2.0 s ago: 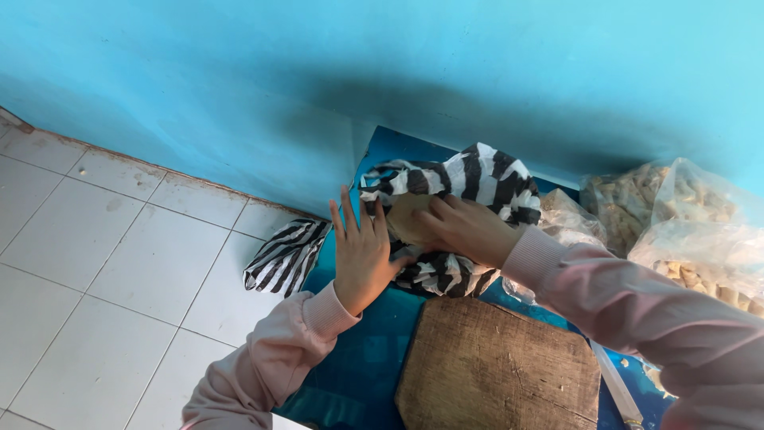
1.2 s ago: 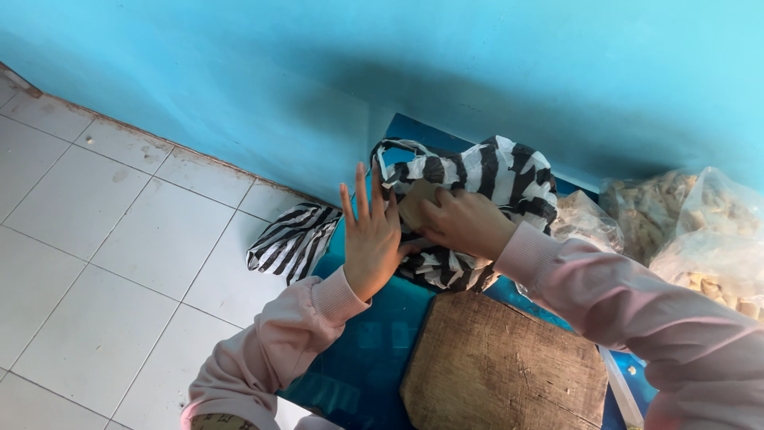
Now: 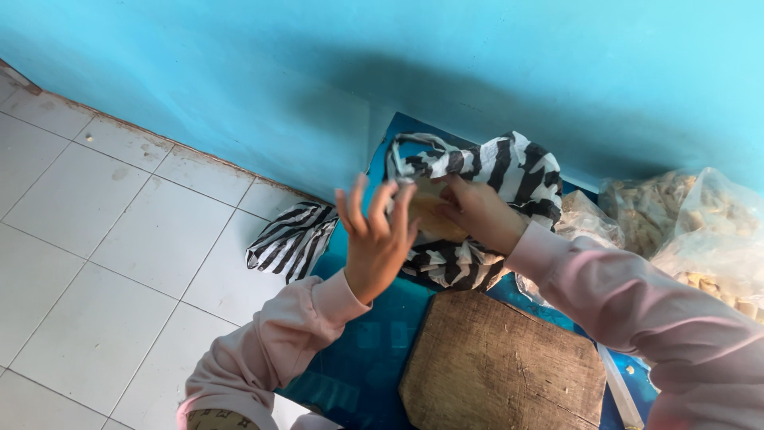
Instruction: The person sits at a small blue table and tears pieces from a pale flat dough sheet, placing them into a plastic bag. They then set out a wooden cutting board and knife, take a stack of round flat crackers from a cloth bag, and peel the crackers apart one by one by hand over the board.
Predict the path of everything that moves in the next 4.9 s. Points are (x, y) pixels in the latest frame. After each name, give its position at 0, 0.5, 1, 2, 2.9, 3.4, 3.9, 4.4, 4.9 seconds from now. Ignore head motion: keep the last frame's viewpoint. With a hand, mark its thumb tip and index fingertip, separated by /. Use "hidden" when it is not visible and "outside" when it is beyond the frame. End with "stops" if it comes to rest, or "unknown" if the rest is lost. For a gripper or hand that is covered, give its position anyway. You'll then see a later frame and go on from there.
black-and-white striped plastic bag: (477, 201) (470, 210) (469, 208) (475, 197) (486, 193) (415, 178) (471, 139) (461, 157) (462, 170)
stack of round pale yellow dough sheets: (432, 209) (443, 211) (441, 212) (463, 184) (493, 171) (551, 150) (593, 312) (611, 319) (587, 324)
left hand: (416, 215)/(411, 188) (421, 247)/(420, 236) (411, 225)/(429, 182) (433, 239)/(434, 216) (461, 289)/(455, 244) (423, 210)/(400, 166) (545, 187)/(466, 107) (485, 153)/(476, 159) (464, 172)/(515, 163)
right hand: (441, 209)/(435, 188) (455, 183)/(461, 178) (444, 197)/(440, 183) (491, 131)/(497, 137) (498, 118)/(497, 123) (615, 150)/(640, 160) (638, 317)/(642, 308) (647, 328)/(642, 311) (615, 335)/(610, 311)

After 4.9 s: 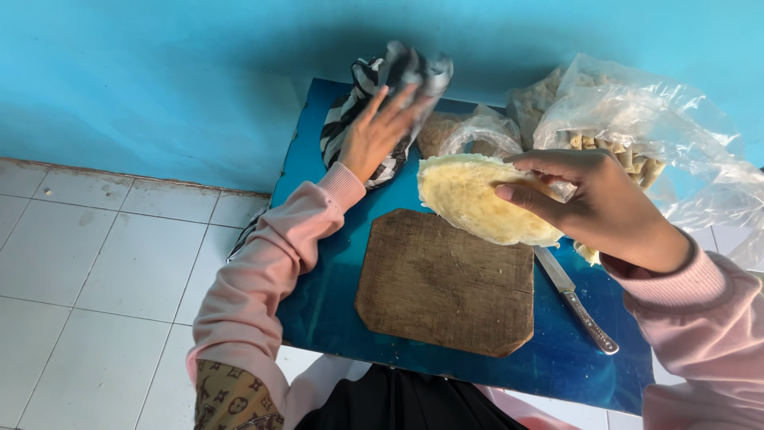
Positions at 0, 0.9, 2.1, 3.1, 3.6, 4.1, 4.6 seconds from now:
stack of round pale yellow dough sheets: (489, 199) (469, 240) (451, 224) (444, 221) (454, 225) (446, 224) (454, 228)
left hand: (379, 112)/(420, 92) (432, 207)/(497, 192) (405, 206)/(459, 211) (384, 183)/(453, 198) (450, 264)/(465, 228) (435, 210)/(464, 211) (443, 229)/(466, 216)
right hand: (510, 200)/(506, 184) (511, 223)/(506, 217) (479, 282)/(466, 262) (446, 278)/(465, 245) (471, 225)/(478, 212) (453, 231)/(458, 210) (494, 176)/(498, 175)

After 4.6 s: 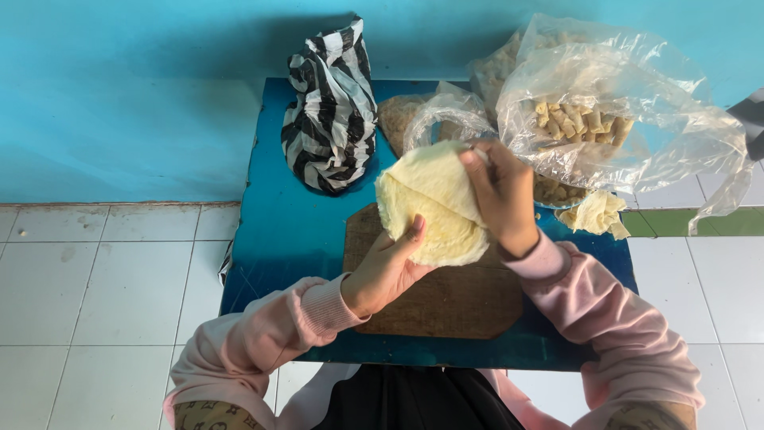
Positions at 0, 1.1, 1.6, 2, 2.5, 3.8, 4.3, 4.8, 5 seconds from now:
stack of round pale yellow dough sheets: (430, 215) (308, 284) (315, 280) (319, 279) (322, 273) (331, 239) stops
thin round dough sheet: (439, 177) (469, 210) (439, 231) (433, 245) (431, 255) stops
left hand: (418, 218)/(442, 201) (269, 314)/(284, 275) (277, 302)/(291, 270) (283, 300)/(297, 266) (290, 290)/(304, 254) (336, 256)/(349, 228) (343, 255)/(355, 228) stops
right hand: (464, 156)/(468, 153) (476, 161)/(473, 163) (426, 264)/(404, 247) (424, 287)/(402, 270) (430, 266)/(424, 251) (393, 277)/(395, 251) (402, 267)/(398, 252) (391, 281)/(405, 263) (396, 276)/(406, 264)

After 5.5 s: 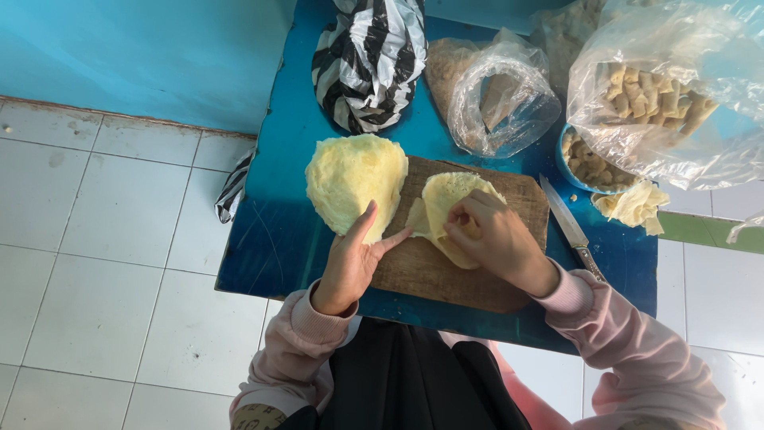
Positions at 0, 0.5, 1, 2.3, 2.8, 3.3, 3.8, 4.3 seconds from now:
stack of round pale yellow dough sheets: (356, 186) (359, 180) (397, 157) (397, 168) (418, 159) stops
thin translucent dough sheet: (451, 210) (457, 214) hidden (477, 228) (468, 227) (483, 242) (497, 251) (517, 262)
left hand: (370, 209)/(378, 180) (367, 203)/(380, 176) (403, 166)/(417, 152) (400, 179)/(416, 164) (416, 173)/(444, 162) (419, 174)/(442, 165) (418, 174)/(438, 162) (417, 171)/(438, 160)
right hand: (448, 227)/(454, 219) (452, 233)/(449, 211) (453, 230)/(426, 207) (508, 272)/(486, 253) (478, 257)/(461, 237) (502, 289)/(489, 263) (526, 302)/(517, 279) (564, 307)/(562, 293)

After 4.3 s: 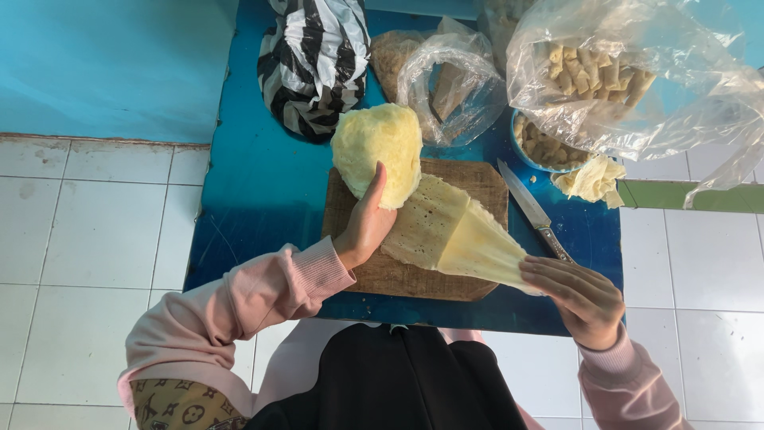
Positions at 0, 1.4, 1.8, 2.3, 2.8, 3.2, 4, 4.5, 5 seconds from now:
stack of round pale yellow dough sheets: (377, 154) (329, 140) (332, 149) (329, 149) (333, 153) (331, 153) (331, 157) (339, 186) (322, 213)
thin round dough sheet: (425, 220) (406, 218) (406, 218) (406, 218) (406, 218) (406, 218) (406, 218) (418, 229) (414, 224)
thin translucent dough sheet: (483, 248) (427, 226) (423, 221) (423, 221) (419, 225) (419, 225) (412, 222) (406, 209) (473, 138)
left hand: (378, 168)/(401, 154) (320, 154)/(350, 131) (322, 162)/(348, 142) (315, 162)/(340, 142) (316, 165)/(341, 146) (316, 164)/(340, 147) (315, 168)/(346, 151) (316, 196)/(359, 180) (305, 223)/(346, 197)
right hand: (533, 289)/(529, 275) (417, 190)/(412, 179) (428, 205)/(426, 173) (451, 266)/(433, 254) (471, 216)/(471, 199) (455, 198)/(462, 188) (415, 251)/(401, 228) (443, 191)/(439, 181) (491, 111)/(486, 111)

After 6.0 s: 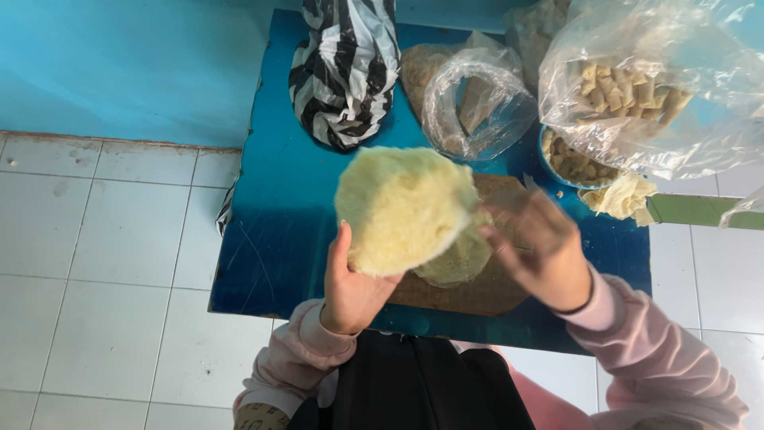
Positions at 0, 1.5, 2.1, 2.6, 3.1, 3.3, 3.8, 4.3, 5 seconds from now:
stack of round pale yellow dough sheets: (403, 210) (441, 218) (428, 212) (432, 209) (415, 203) (414, 206) (430, 208) (426, 206) (416, 204)
left hand: (342, 223)/(393, 195) (391, 225)/(437, 195) (401, 238)/(442, 212) (413, 255)/(437, 215) (402, 246)/(435, 220) (410, 248)/(436, 220) (429, 251)/(432, 211) (424, 254)/(433, 212) (416, 254)/(423, 204)
right hand: (482, 229)/(485, 205) (489, 221)/(497, 195) (431, 283)/(434, 247) (432, 256)/(433, 235) (426, 279)/(434, 239) (427, 263)/(431, 239) (445, 236)/(436, 219) (439, 255)/(435, 244) (437, 266)/(449, 236)

